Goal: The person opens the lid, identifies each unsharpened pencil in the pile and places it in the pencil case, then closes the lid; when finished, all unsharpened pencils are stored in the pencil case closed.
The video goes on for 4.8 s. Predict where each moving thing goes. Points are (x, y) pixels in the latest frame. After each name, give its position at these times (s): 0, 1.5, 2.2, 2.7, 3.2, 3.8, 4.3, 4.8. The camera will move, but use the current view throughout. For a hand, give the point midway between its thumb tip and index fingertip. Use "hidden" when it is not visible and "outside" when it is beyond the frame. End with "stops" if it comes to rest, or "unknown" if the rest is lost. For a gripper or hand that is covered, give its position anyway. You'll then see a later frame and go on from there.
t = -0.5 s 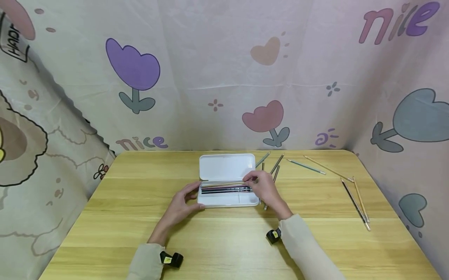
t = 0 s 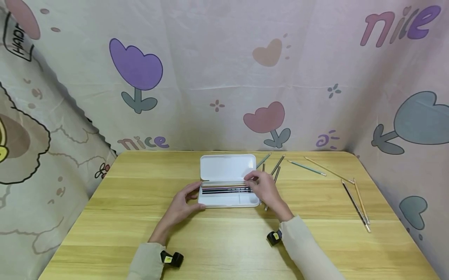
dark unsharpened pencil: (273, 188) (280, 191) (289, 189) (266, 181) (247, 185) (230, 187) stops
right hand: (241, 183) (274, 197) (288, 198) (274, 190) (255, 188) (235, 189) (235, 189) (250, 167)

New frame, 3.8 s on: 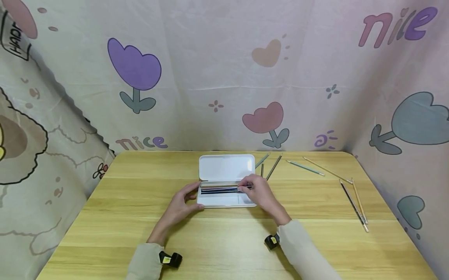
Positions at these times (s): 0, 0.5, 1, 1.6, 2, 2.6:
white hinged pencil case: (227, 181) (227, 181) (227, 181) (227, 182) (227, 183) (227, 192)
right hand: (234, 190) (234, 190) (249, 167) (252, 159) (252, 160) (253, 182)

